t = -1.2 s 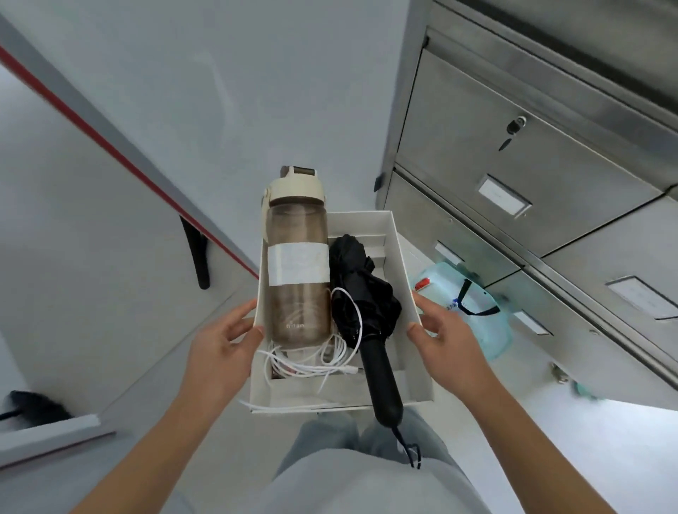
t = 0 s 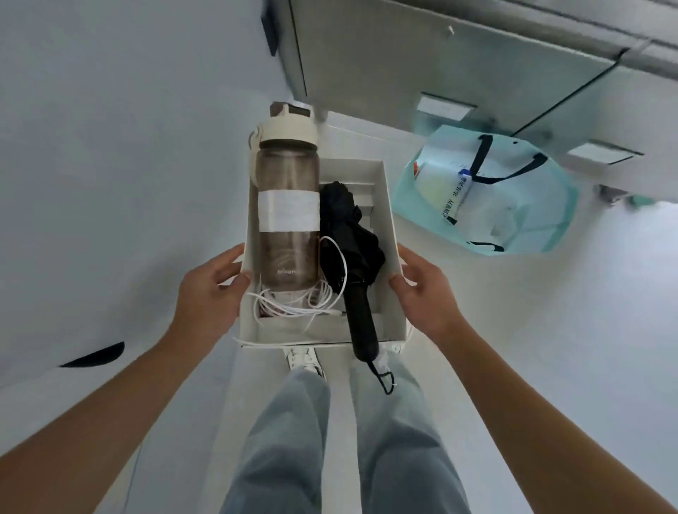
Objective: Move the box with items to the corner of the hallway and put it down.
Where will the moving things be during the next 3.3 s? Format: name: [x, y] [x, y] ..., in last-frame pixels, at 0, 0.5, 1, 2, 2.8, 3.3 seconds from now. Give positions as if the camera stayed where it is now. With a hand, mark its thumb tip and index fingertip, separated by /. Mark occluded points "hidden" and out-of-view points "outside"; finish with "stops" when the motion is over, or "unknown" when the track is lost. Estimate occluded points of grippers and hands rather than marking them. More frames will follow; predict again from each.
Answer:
white box with bottle, umbrella and cable: [321, 254] [327, 265] [331, 232] [330, 226] [307, 215] [305, 219]
left hand: [246, 270]/[241, 243] [282, 265]/[282, 250] [291, 237]/[291, 222] [288, 244]/[287, 240] [276, 241]/[274, 238] [283, 237]/[283, 230]
right hand: [391, 276]/[387, 247] [367, 283]/[364, 265] [366, 256]/[367, 237] [353, 248]/[364, 232] [325, 232]/[342, 217] [322, 240]/[338, 227]

